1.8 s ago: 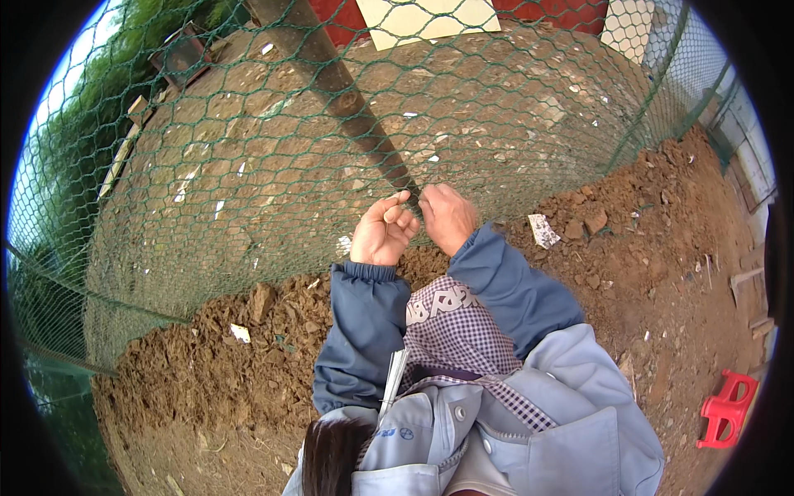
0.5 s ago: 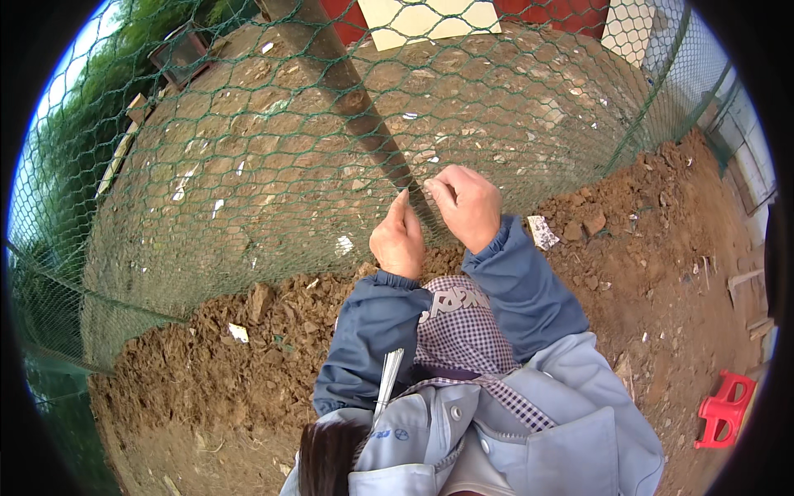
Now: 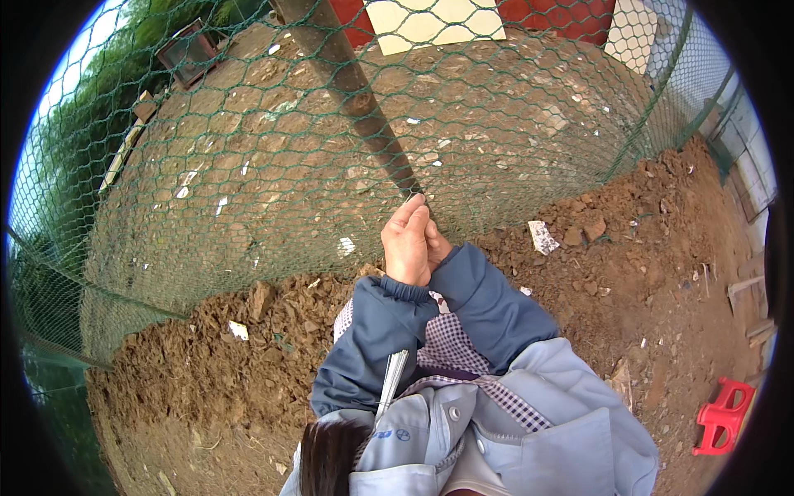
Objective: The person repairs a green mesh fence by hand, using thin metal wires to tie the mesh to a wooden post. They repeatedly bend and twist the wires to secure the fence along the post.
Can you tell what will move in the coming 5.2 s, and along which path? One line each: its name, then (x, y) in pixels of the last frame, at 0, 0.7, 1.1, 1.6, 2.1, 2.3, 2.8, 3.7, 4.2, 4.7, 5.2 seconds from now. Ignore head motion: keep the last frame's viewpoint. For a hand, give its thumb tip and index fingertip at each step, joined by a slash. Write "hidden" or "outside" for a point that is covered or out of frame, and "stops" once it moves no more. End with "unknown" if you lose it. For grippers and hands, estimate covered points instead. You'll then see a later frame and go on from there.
thin metal wire: (417, 193) (400, 210) (405, 206) (411, 202) (416, 201) (414, 202) (412, 208) (417, 210) (417, 213) (412, 210) (412, 203)
left hand: (422, 208)/(422, 197) (428, 226)/(438, 218) (421, 232)/(427, 227) (431, 221)/(429, 213) (393, 215)/(403, 215) (399, 215)/(406, 211) (392, 212)/(390, 207) (425, 223)/(424, 224) (412, 226)/(405, 214) (418, 227)/(428, 224) (413, 229)/(410, 231)
right hand: (406, 221)/(406, 229) (411, 215)/(405, 206) (399, 221)/(396, 218) (408, 222)/(406, 218) (435, 204)/(435, 199) (438, 208)/(440, 201) (430, 216)/(425, 216) (433, 217)/(429, 226) (435, 224)/(435, 218) (426, 226)/(423, 224) (412, 215)/(414, 214)

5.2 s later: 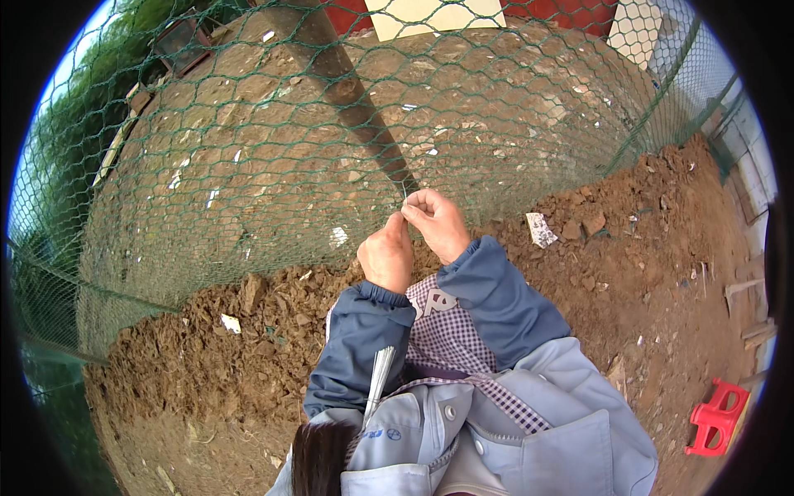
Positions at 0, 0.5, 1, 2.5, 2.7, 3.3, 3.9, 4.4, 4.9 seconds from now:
thin metal wire: (404, 195) (410, 196) (428, 182) (405, 189) (426, 190) (404, 198) (427, 182) (417, 184) (410, 183)
left hand: (405, 222)/(402, 224) (419, 238)/(415, 231) (414, 228)/(412, 216) (366, 213)/(373, 209) (372, 217)/(379, 213) (371, 218)/(377, 216) unknown
right hand: (405, 207)/(407, 205) (416, 211)/(416, 203) (449, 188)/(449, 178) (411, 204)/(412, 210) (434, 187)/(428, 199) (400, 211)/(403, 218) (440, 176)/(438, 191) (431, 184)/(427, 199) (423, 180)/(419, 200)

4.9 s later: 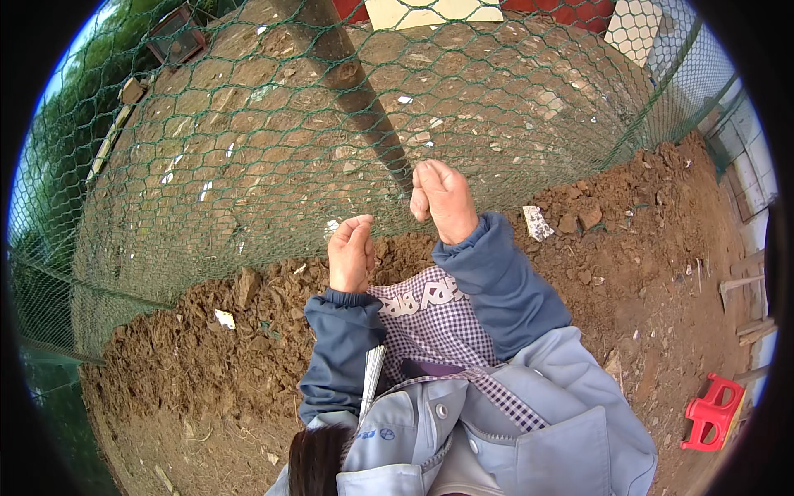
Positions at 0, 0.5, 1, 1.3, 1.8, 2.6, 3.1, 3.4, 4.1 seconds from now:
thin metal wire: hidden hidden hidden hidden (376, 344) (396, 294) (441, 282) (493, 229) (488, 212)
left hand: (365, 222)/(370, 220) (369, 222)/(375, 220) (368, 225)/(374, 223) (365, 228)/(371, 225) (387, 236)/(391, 237) (397, 242)/(401, 245) (392, 246)/(396, 248) (401, 237)/(404, 234) (411, 224)/(408, 217)
right hand: (422, 172)/(417, 192) (413, 179)/(415, 190) (426, 186)/(423, 186) (425, 165)/(420, 166) (382, 347)/(379, 349) (445, 248)/(431, 260) (489, 228)/(481, 230) (552, 236)/(546, 233) (520, 222)/(517, 220)

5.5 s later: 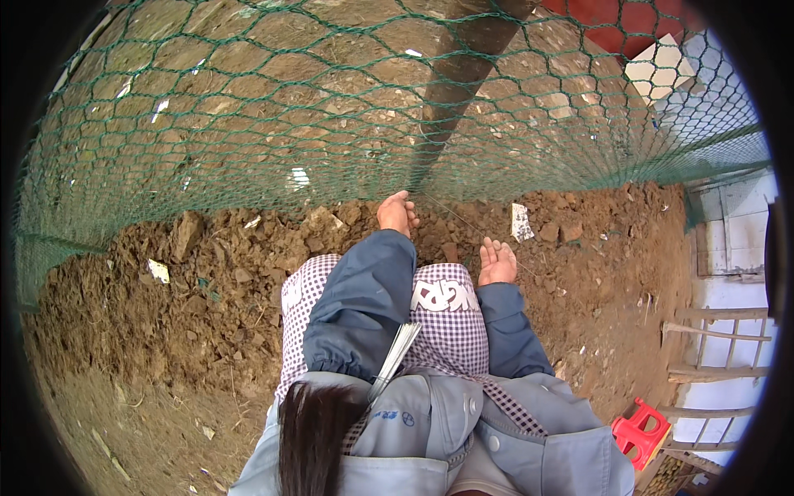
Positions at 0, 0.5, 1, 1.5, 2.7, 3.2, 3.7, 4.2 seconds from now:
thin metal wire: (466, 221) (465, 213) (455, 211) (447, 201) (429, 192) (425, 199) (408, 207) (403, 203)
right hand: (509, 248)/(503, 243) (494, 235)/(490, 227) (487, 245)/(484, 237) (462, 209)/(458, 201) (450, 184)/(446, 187) (450, 195)/(448, 189) (419, 205)/(415, 196) (411, 194)/(407, 196)

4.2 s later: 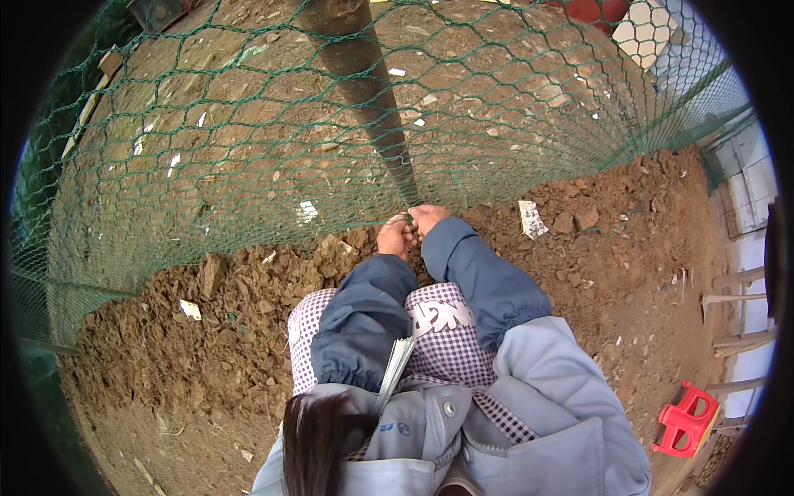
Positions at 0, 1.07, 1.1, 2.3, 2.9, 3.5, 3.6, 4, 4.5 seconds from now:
left hand: (402, 219)/(402, 214) (406, 208)/(413, 215) (407, 210)/(414, 215) (415, 218)/(416, 217) (419, 214)/(422, 213) (417, 218)/(420, 215) (411, 218)/(412, 214) (405, 218)/(409, 215) (400, 233)/(402, 228)
right hand: (413, 210)/(411, 213) (418, 215)/(417, 224) (418, 216)/(415, 225) (421, 231)/(423, 225) (423, 232)/(430, 230) (424, 225)/(428, 220) (426, 223)/(430, 220) (412, 219)/(416, 221) (432, 207)/(429, 210)

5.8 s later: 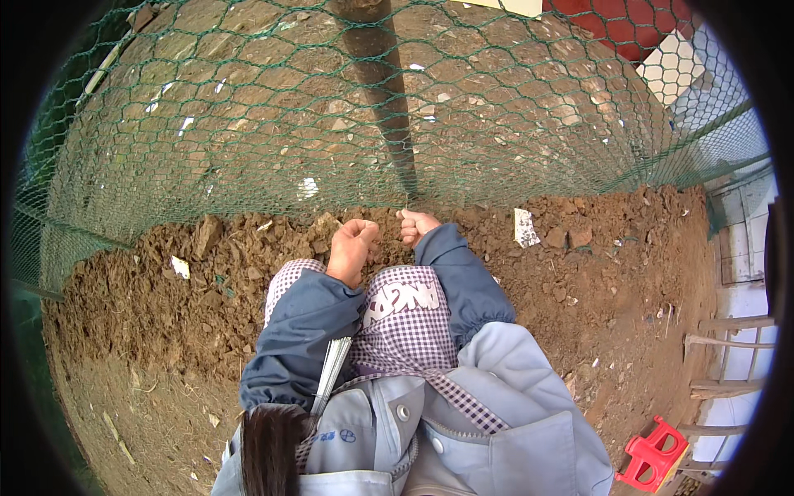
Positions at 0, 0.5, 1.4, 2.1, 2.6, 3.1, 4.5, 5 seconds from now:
right hand: (404, 210)/(399, 215) (382, 216)/(379, 224) (403, 204)/(402, 213) (404, 214)/(405, 218) (402, 214)/(405, 219) (407, 213)/(410, 220) (410, 203)/(410, 210) (402, 202)/(403, 208)

